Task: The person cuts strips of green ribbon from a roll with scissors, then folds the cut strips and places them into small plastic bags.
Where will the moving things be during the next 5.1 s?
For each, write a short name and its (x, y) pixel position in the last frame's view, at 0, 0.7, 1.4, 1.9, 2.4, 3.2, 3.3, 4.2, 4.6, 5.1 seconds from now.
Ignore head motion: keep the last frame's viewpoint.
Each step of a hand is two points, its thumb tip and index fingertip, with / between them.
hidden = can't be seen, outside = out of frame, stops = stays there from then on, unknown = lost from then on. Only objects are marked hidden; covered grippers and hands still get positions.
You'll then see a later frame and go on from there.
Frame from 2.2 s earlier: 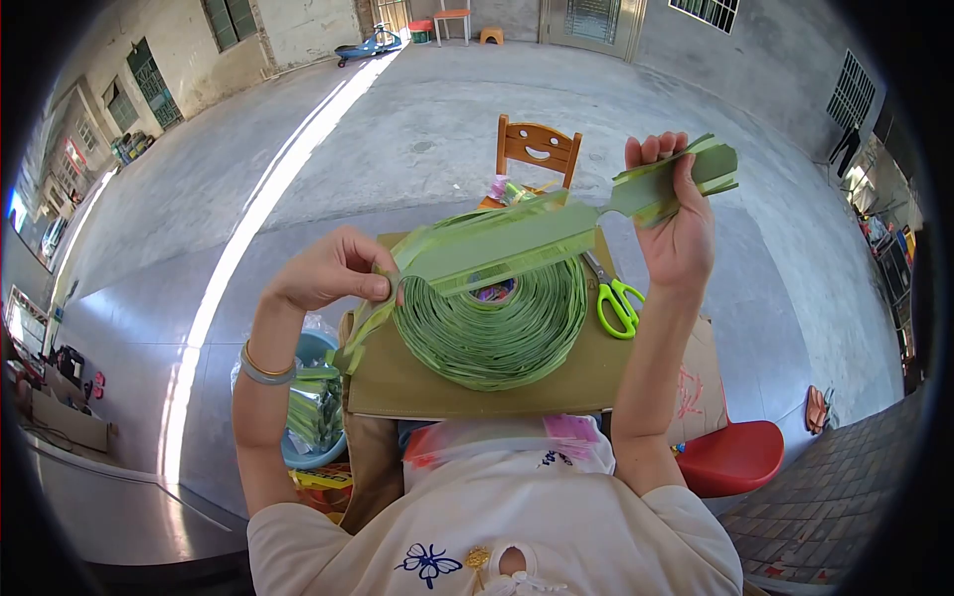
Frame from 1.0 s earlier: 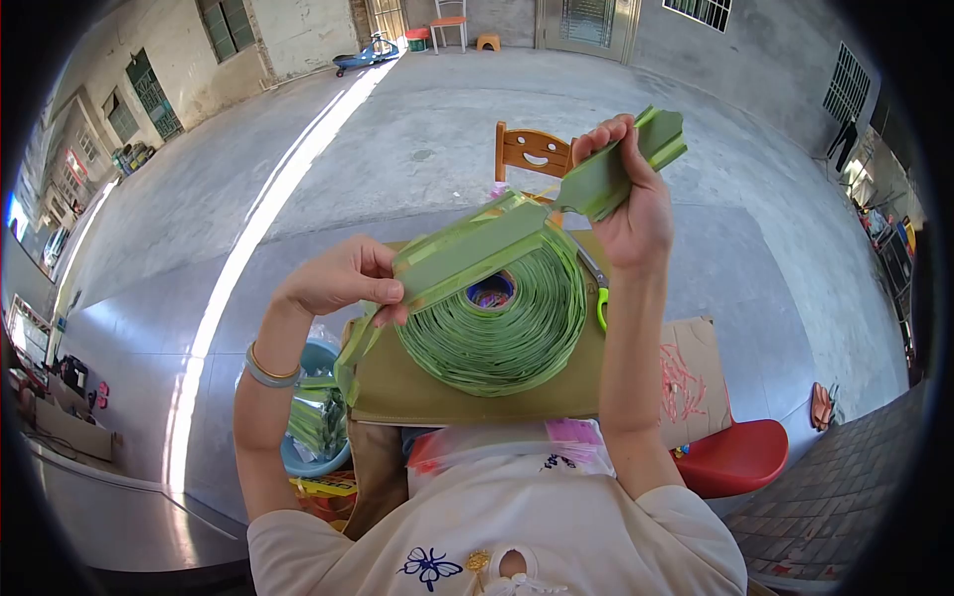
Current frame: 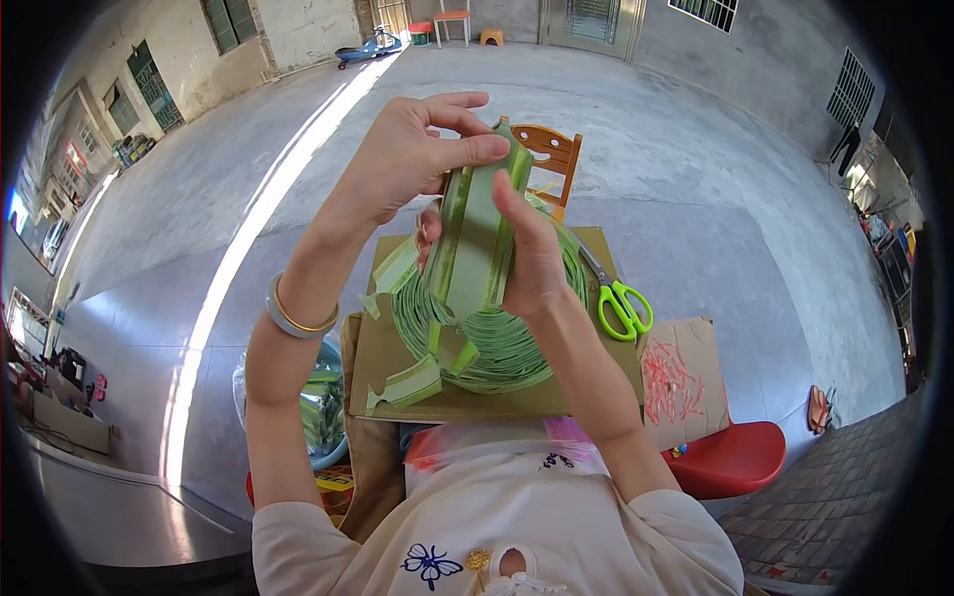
green ribbon strip: (477, 226) (580, 215) (585, 212) (583, 214) (581, 214) (522, 248) (519, 255) (507, 247) (493, 282) (494, 321)
left hand: (502, 143)/(494, 135) (391, 352)/(404, 350) (386, 290)/(400, 281) (389, 305)/(397, 280) (413, 312)/(414, 287) (538, 185)/(531, 178) (532, 180)/(524, 177) (465, 199)/(488, 212) (476, 269)/(486, 236) (485, 269)/(498, 231)
right hand: (511, 157)/(436, 180) (622, 153)/(615, 144) (598, 174)/(587, 167) (596, 176)/(584, 169) (597, 171)/(575, 167) (580, 178)/(490, 186) (588, 186)/(477, 198) (514, 273)/(509, 247) (487, 304)/(503, 257) (489, 318)/(475, 324)

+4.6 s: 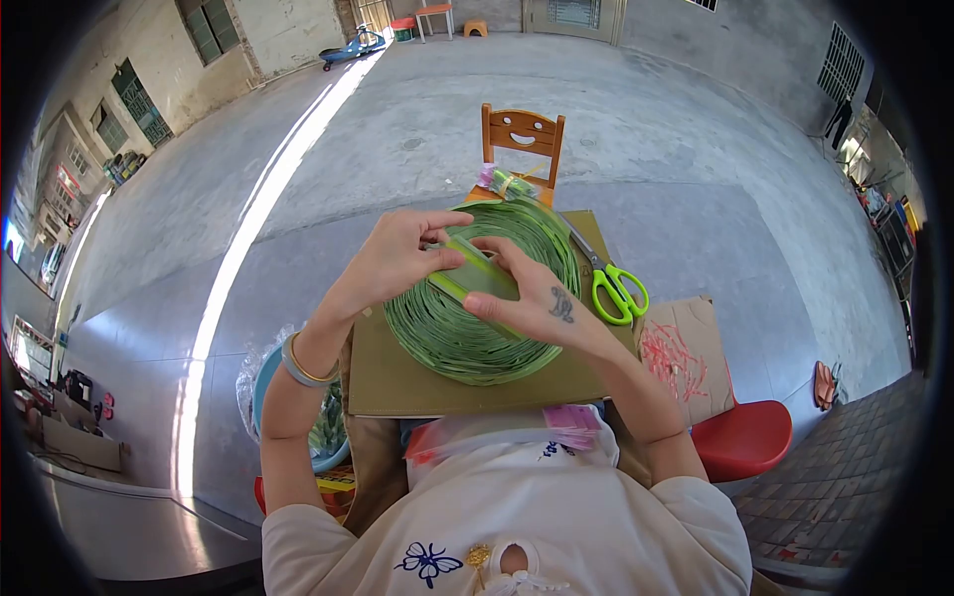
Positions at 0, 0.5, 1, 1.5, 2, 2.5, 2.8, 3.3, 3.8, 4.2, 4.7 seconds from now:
green ribbon strip: (474, 273) (477, 312) (515, 265) (518, 255) (540, 231) (546, 232) (486, 279) (575, 250) (570, 253) (547, 287) (535, 233)
clear plastic bag with white header: hidden hidden hidden hidden hidden hidden hidden hidden hidden (436, 275) (471, 268)
left hand: (457, 261)/(466, 226) (464, 260)/(476, 220) (472, 319)/(504, 311) (481, 295)/(484, 292) (504, 297)/(481, 234) (499, 299)/(490, 251) (471, 261)/(456, 228) (518, 452)/(524, 428) (501, 440)/(499, 436) (404, 247)/(402, 217) (435, 313)/(460, 278)
right hand: (467, 296)/(484, 246) (473, 309)/(461, 316) (524, 241)/(482, 246) (532, 229)/(492, 225) (540, 228)/(516, 222) (534, 231)/(508, 224) (497, 297)/(485, 297) (571, 248)/(551, 270) (567, 251)/(545, 270) (547, 285)/(513, 278) (535, 217)/(512, 232)

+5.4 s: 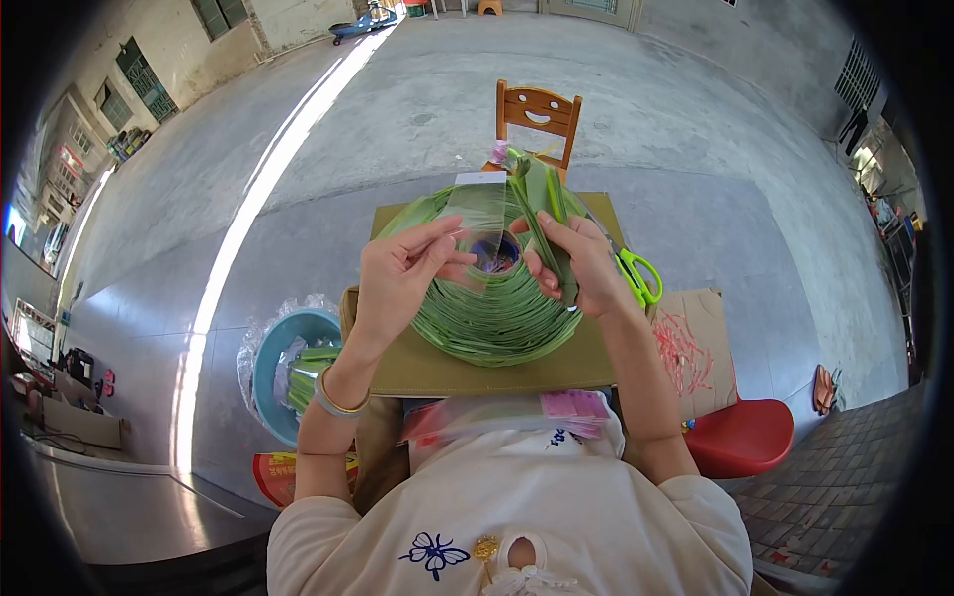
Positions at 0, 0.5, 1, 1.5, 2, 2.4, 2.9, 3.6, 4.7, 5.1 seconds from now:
green ribbon strip: (546, 226) (496, 263) (490, 280) (495, 264) (489, 253) (476, 257) (480, 257) (487, 258) (485, 260) (507, 277)
clear plastic bag with white header: (481, 231) (431, 215) (443, 216) (470, 227) (471, 229) (457, 238) (458, 242) (465, 244) (464, 242) (492, 257)
left hand: (448, 246)/(459, 217) (454, 232)/(459, 192) (461, 272)/(497, 249) (454, 261)/(482, 240) (479, 282)/(507, 258) (477, 287)/(495, 263) (484, 276)/(493, 251) (488, 275)/(495, 250) (493, 288)/(508, 263) (516, 316)/(530, 281)
right hand: (540, 215)/(520, 237) (485, 251)/(476, 277) (482, 267)/(475, 290) (490, 269)/(476, 288) (511, 270)/(496, 285) (514, 291)/(512, 261) (514, 290)/(530, 272) (515, 288)/(521, 280) (531, 288)/(522, 276) (540, 320)/(532, 298)

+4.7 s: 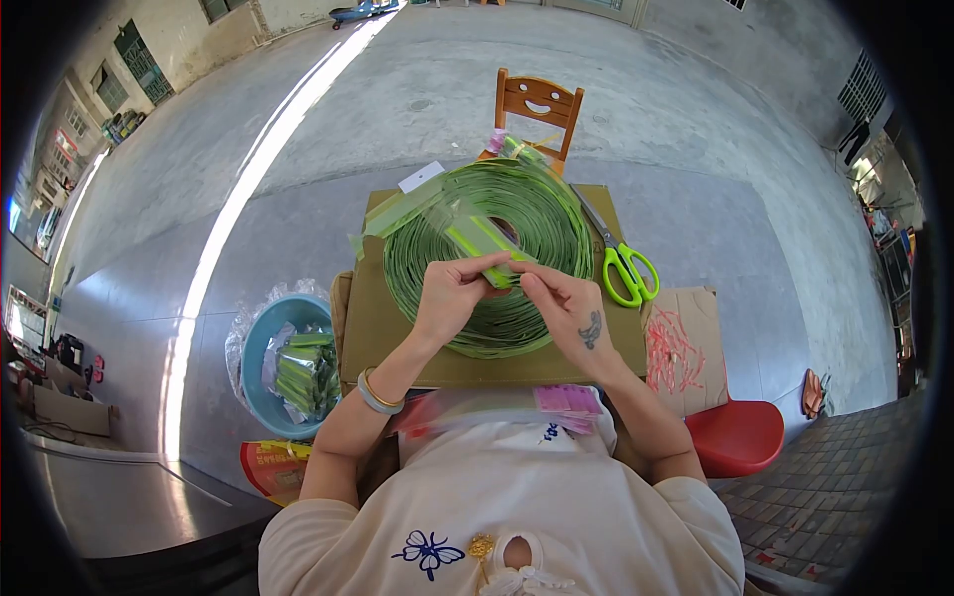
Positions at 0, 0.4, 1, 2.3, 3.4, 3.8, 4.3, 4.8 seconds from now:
green ribbon strip: (483, 249) (501, 278) (507, 290) (511, 268) (468, 266) (463, 266) (465, 276) (466, 276)
clear plastic bag with white header: (462, 229) (485, 256) (494, 269) (495, 249) (468, 267) (461, 267) (465, 276) (466, 276)
left hand: (490, 278)/(506, 253) (513, 308)/(528, 272) (529, 342)/(530, 284) (495, 241)/(511, 251) (509, 329)/(522, 326) (512, 333)/(523, 333) (482, 333)/(489, 345) (481, 341)/(499, 318)
right hand: (531, 280)/(520, 267) (537, 313)/(530, 290) (533, 339)/(534, 307) (547, 364)/(538, 292) (539, 345)/(540, 324) (531, 339)/(533, 332) (673, 307)/(680, 308) (677, 323)/(681, 324)

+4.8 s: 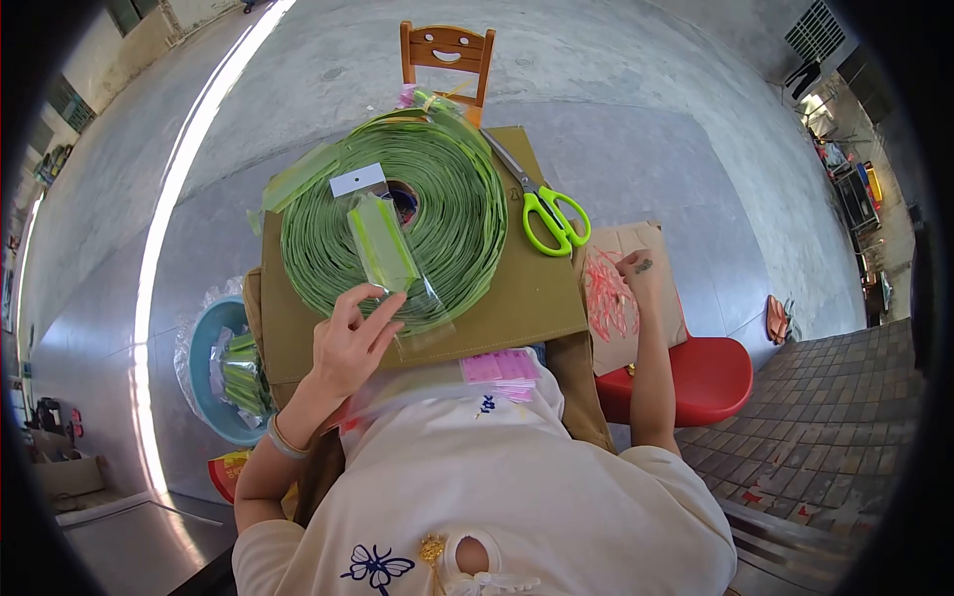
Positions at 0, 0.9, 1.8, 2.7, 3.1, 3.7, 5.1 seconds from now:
green ribbon strip: (383, 244) (410, 261) (414, 271) (423, 266) (443, 244) (241, 368) hidden
clear plastic bag with white header: (383, 244) (408, 254) (412, 257) (419, 248) (445, 215) (240, 367) hidden
left hand: (387, 322)/(397, 296) (401, 331)/(386, 329) (393, 338)/(390, 345) (398, 344)/(393, 353) (390, 329)/(394, 331) (231, 402)/(236, 408) (94, 358)/(148, 306)
right hand: (619, 265)/(624, 265) (440, 321)/(445, 314) (435, 325)/(448, 329) (439, 303)/(435, 307) (429, 304)/(426, 303) (579, 210)/(569, 207) (546, 227)/(554, 200)

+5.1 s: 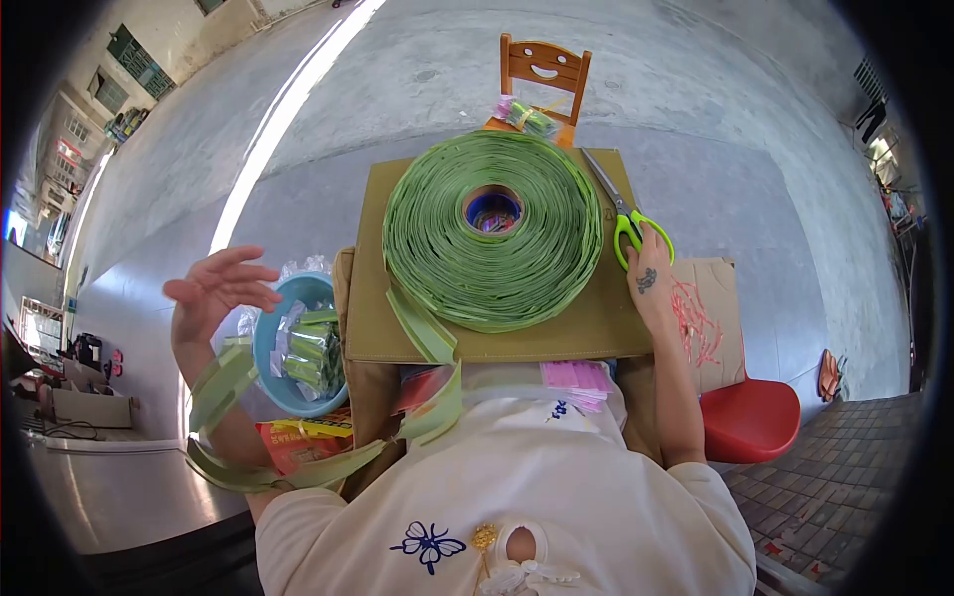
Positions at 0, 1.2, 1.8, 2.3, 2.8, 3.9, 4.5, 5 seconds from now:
green-handled scissors: (628, 219) (661, 227) (601, 268) (569, 287) (571, 288) (639, 239) stops
green ribbon strip: (350, 459) (338, 186) (413, 238) (449, 264) (451, 264) (585, 123) (514, 192) (570, 160)
left hand: (181, 295)/(249, 258) (371, 149)/(374, 168) (467, 161)/(461, 168) (498, 196)/(497, 208) (500, 196)/(502, 208) (572, 120)/(580, 139) (566, 146)/(568, 138) (484, 91)/(541, 138)
right hand: (635, 249)/(645, 225) (702, 237)/(640, 270) (632, 273)/(588, 324) (580, 302)/(563, 339) (570, 309)/(578, 336) (628, 80)/(613, 79) (536, 151)/(502, 142) (640, 106)/(601, 69)

